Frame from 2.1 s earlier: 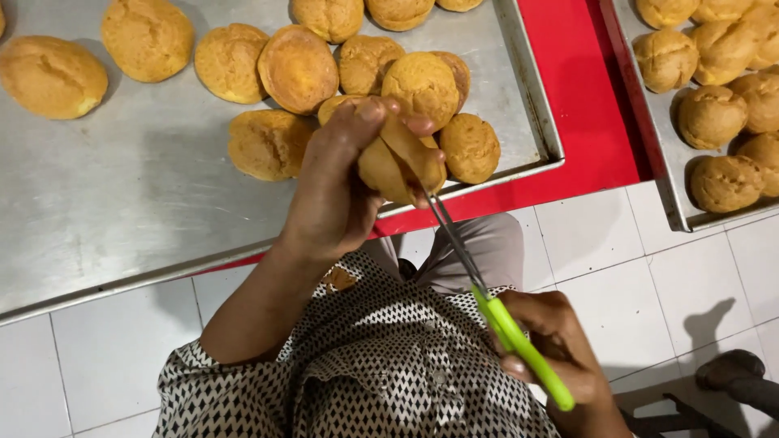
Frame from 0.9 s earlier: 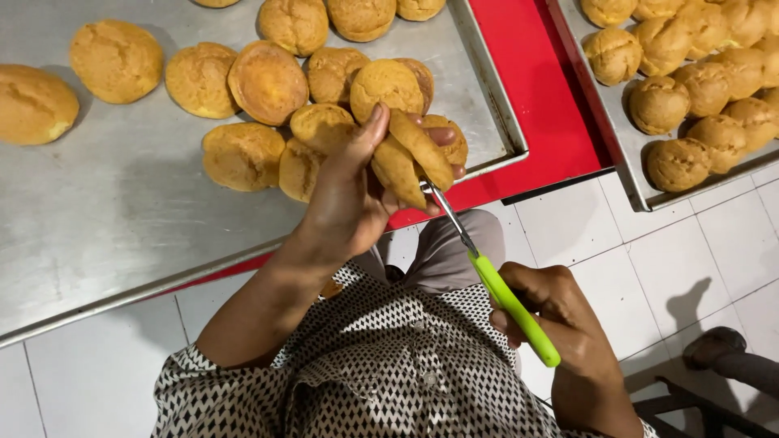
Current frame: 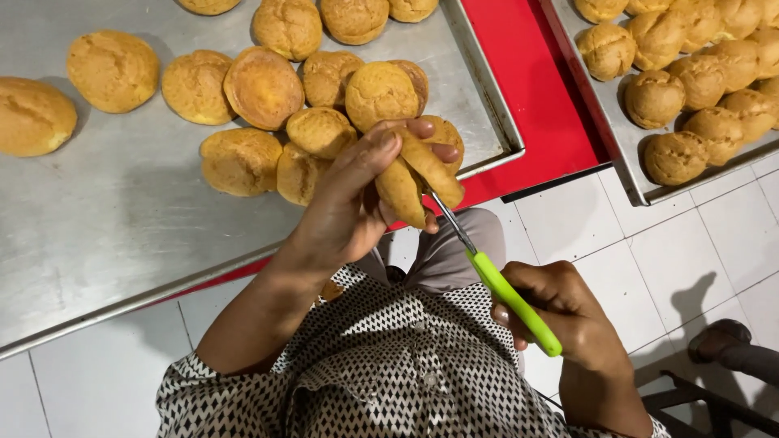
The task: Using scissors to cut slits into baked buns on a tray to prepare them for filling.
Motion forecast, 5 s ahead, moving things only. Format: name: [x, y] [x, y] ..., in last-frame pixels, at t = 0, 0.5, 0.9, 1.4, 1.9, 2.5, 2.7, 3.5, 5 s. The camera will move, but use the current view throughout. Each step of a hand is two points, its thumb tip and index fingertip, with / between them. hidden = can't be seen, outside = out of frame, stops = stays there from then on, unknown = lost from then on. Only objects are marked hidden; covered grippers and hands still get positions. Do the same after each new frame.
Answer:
green-handled scissors: [478, 259] [496, 275] [490, 271] [481, 265] [517, 251] [544, 245] [541, 237] [541, 223] [466, 228]
golden baked bun: [415, 178] [414, 165] [413, 160] [416, 180] [368, 51] [435, 55] [412, 78] [438, 40] [438, 40]
golden baked bun: [381, 95] [381, 95] [381, 95] [381, 95] [381, 95] [381, 95] [381, 95] [381, 95] [274, 108]
left hand: [393, 139]/[432, 133] [383, 124]/[426, 139] [380, 123]/[423, 129] [389, 144]/[432, 131] outside/[348, 17] [450, 22]/[414, 31] [432, 51]/[389, 63] [425, 107]/[409, 89] [200, 63]/[297, 78]
right hand: [500, 314]/[501, 323] [520, 329]/[515, 331] [523, 333]/[511, 328] [505, 320]/[504, 329] [527, 305]/[533, 311] [551, 292]/[550, 294] [547, 284]/[546, 285] [547, 272]/[540, 269] [477, 271]/[509, 283]

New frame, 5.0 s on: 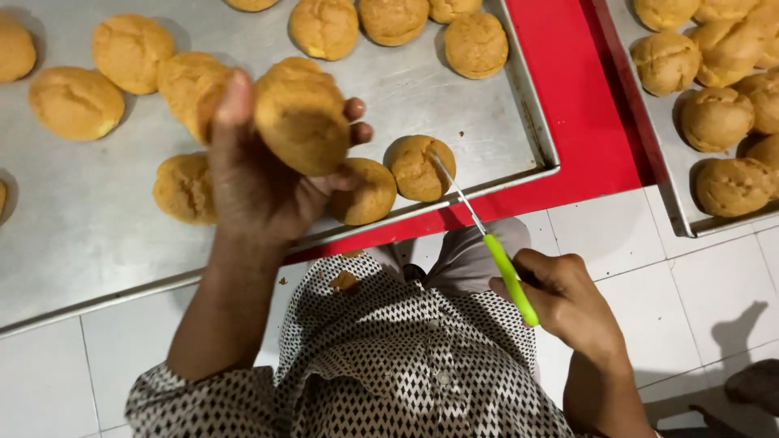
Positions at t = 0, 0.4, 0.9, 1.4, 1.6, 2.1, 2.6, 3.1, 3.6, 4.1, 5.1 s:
green-handled scissors: [489, 241] [523, 289] [482, 310] [478, 317] [477, 317] [482, 308] [481, 297] [481, 313] [474, 316] [472, 308] [475, 308]
golden baked bun: [302, 122] [363, 146] [392, 153] [400, 160] [403, 165] [428, 184] [442, 185] [436, 193] [431, 201] [431, 181] [439, 192]
left hand: [235, 74]/[328, 88] [316, 115]/[382, 88] [336, 102]/[374, 96] [350, 113]/[351, 103] [356, 128]/[370, 140] [381, 139]/[408, 142] [377, 143]/[429, 137] [400, 139]/[432, 141] [404, 142]/[441, 148] [379, 135]/[389, 162] [378, 159]/[429, 137]
right hand: [496, 286]/[528, 303] [545, 360]/[507, 323] [520, 385]/[490, 380] [510, 397]/[471, 377] [512, 396]/[473, 378] [512, 383]/[472, 368] [487, 365]/[474, 359] [505, 390]/[488, 379] [494, 382]/[473, 371] [485, 373]/[468, 359] [481, 370]/[468, 356]

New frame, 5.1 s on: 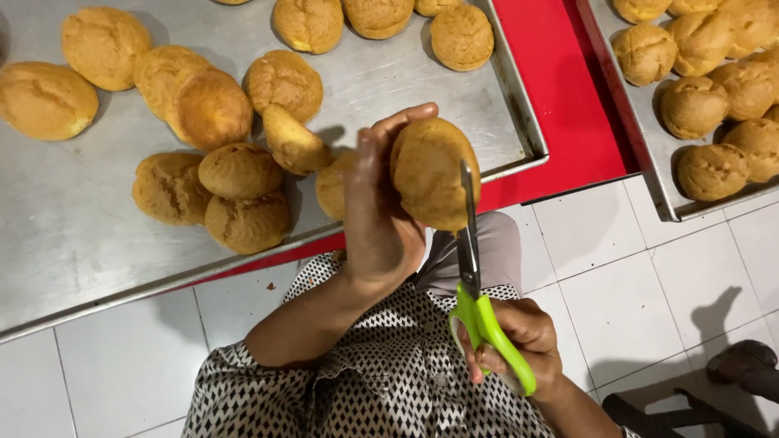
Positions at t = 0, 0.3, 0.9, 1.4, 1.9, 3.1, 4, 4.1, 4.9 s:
green-handled scissors: [472, 294] [471, 297] [481, 304] [469, 302] [482, 301] [472, 304] [474, 312] [472, 314] [510, 296]
golden baked bun: [435, 172] [435, 170] [443, 185] [421, 163] [441, 171] [450, 187] [427, 197] [422, 201] [441, 192]
left hand: [371, 139]/[421, 118] [386, 125]/[422, 125] [417, 140]/[453, 125] [383, 121]/[420, 110] [422, 140]/[449, 107] [434, 149]/[462, 125] [420, 203]/[443, 133] [414, 214]/[443, 138] [420, 261]/[415, 123]
right hand: [482, 356]/[467, 343] [486, 363]/[469, 352] [500, 376]/[481, 367] [487, 367]/[464, 352] [496, 372]/[465, 349] [460, 357]/[460, 344] [486, 384]/[463, 365] [485, 388]/[466, 374] [546, 370]/[504, 365]

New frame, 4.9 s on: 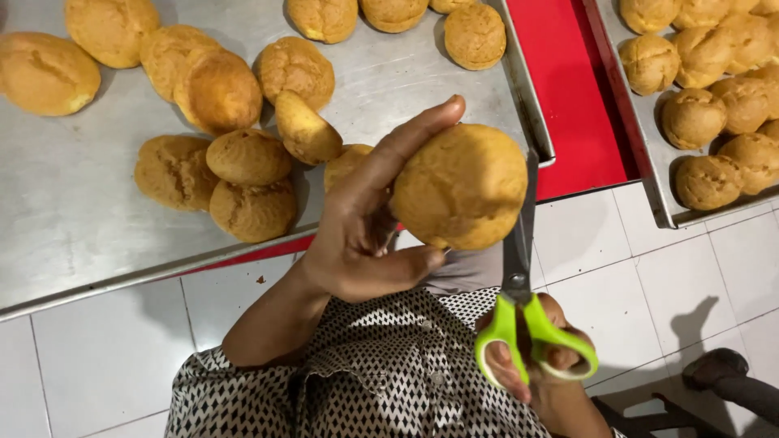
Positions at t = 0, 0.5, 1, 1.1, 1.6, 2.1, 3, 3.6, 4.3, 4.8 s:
green-handled scissors: [517, 293] [534, 281] [516, 292] [498, 296] [490, 298] [478, 301] [513, 299] [519, 308] [512, 290] [515, 289]
golden baked bun: [461, 186] [475, 193] [471, 192] [459, 198] [453, 191] [433, 195] [435, 162] [422, 171] [452, 191] [463, 189]
left hand: [436, 254]/[440, 116] [470, 265]/[451, 126] [438, 251]/[448, 139] [443, 274]/[449, 132] [465, 242]/[450, 132] [456, 254]/[444, 133] [434, 170]/[429, 137] [419, 168]/[439, 125] [446, 211]/[472, 147] [463, 202]/[477, 138]
right hand: [552, 365]/[509, 361] [571, 349]/[511, 362] [541, 357]/[503, 340] [510, 364]/[489, 344] [493, 363]/[471, 343] [473, 353]/[472, 337] [538, 372]/[515, 356] [534, 372]/[543, 364] [536, 360]/[542, 359] [535, 348]/[533, 353]

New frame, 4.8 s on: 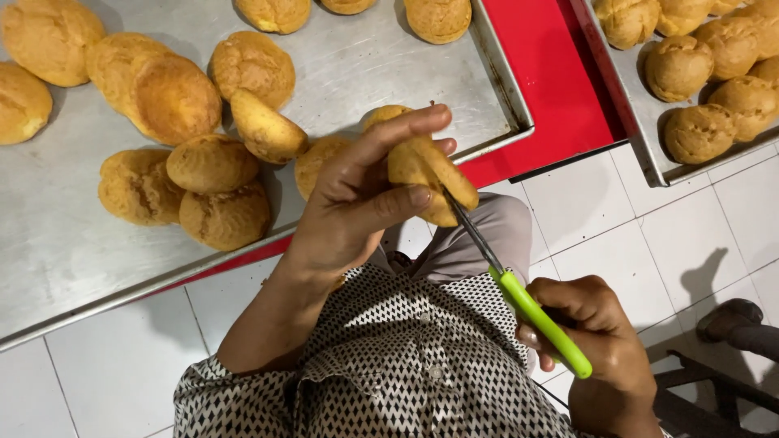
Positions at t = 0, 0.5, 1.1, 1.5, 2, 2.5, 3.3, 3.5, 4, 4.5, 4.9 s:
green-handled scissors: [503, 276] [508, 280] [513, 277] [496, 271] [569, 253] [578, 244] [572, 240] [620, 230] [638, 229] [635, 224] [625, 217]
golden baked bun: [430, 180] [433, 177] [424, 169] [423, 166] [359, 33] [371, 35] [388, 37] stops
left hand: [429, 194]/[435, 124] [421, 185]/[410, 162] [415, 172]/[400, 143] [408, 164]/[407, 131] [388, 17]/outside [403, 86]/[402, 84] [416, 89]/[431, 84] [470, 227]/[482, 220] [449, 264]/[478, 268] [464, 140]/[495, 136] [467, 139]/[481, 141]
right hand: [527, 335]/[527, 341] [539, 346]/[536, 345] [541, 345]/[540, 345] [518, 334]/[525, 339] [587, 319]/[584, 321] [593, 300]/[583, 300] [590, 294]/[582, 295] [636, 291]/[624, 294] [654, 287]/[649, 304] [645, 276]/[642, 299] [637, 268]/[629, 283]

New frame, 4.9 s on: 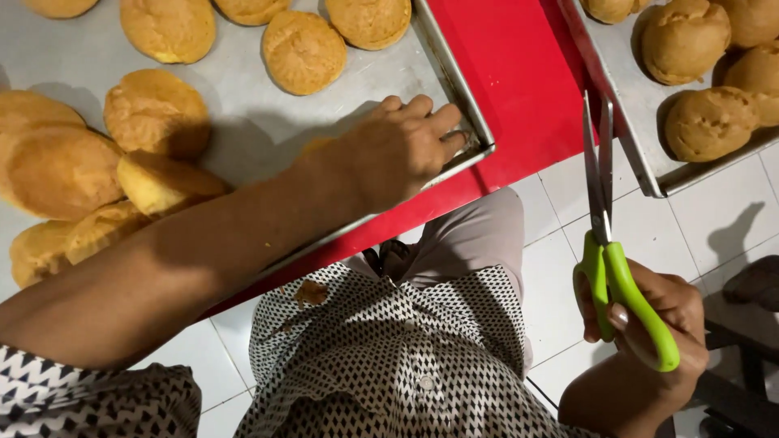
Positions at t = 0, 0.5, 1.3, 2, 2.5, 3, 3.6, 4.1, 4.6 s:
green-handled scissors: [604, 245] [602, 239] [549, 254] [474, 365] [467, 372] [451, 358] [447, 346] [455, 356] [452, 353]
golden baked bun: [318, 146] [318, 146] [346, 180] [328, 214] [356, 257] [361, 297] [339, 278] [342, 306] [358, 268]
left hand: [423, 151]/[441, 151] [450, 234]/[451, 241] [322, 200]/[347, 153] [363, 253]/[320, 129] [372, 274]/[354, 171] [384, 314]/[363, 201] [373, 305]/[310, 191] [378, 328]/[345, 210] [359, 305]/[338, 176]
right hand: [614, 312]/[608, 322] [606, 298]/[604, 319] [557, 317]/[544, 304] outside/[475, 418] outside outside/[450, 417] [457, 421]/[450, 403] outside/[445, 404] [463, 433]/[449, 407]

